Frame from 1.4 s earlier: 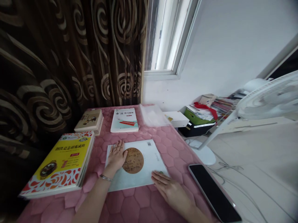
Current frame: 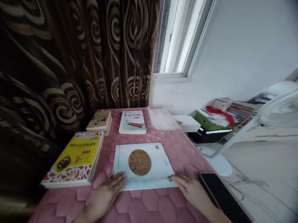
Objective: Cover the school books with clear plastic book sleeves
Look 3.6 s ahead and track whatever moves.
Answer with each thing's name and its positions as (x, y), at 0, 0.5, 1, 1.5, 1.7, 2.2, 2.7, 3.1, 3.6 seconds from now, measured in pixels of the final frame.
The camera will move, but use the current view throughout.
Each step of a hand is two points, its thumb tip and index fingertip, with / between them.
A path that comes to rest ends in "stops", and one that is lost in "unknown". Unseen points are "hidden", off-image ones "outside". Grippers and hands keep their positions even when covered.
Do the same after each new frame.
pale blue book with brown circle: (142, 165) (143, 166) (143, 166) (144, 167) (144, 166) (143, 165) (143, 167) (145, 184) (144, 184)
clear plastic book sleeve: (142, 165) (139, 153) (136, 125) (135, 123) (137, 123) (139, 131) stops
left hand: (118, 188)/(127, 178) (128, 193)/(135, 184) (133, 188)/(138, 180) (139, 191)/(140, 180) (139, 192)/(140, 182) (134, 188)/(139, 180) (124, 191)/(131, 181) (125, 216)/(133, 203) (123, 214)/(132, 203)
right hand: (178, 179)/(170, 179) (171, 151)/(167, 154) (156, 115)/(154, 117) (153, 117)/(151, 115) (153, 119)/(151, 116) (153, 187)/(148, 179) (160, 189)/(151, 181) (163, 215)/(153, 205) (160, 215)/(154, 206)

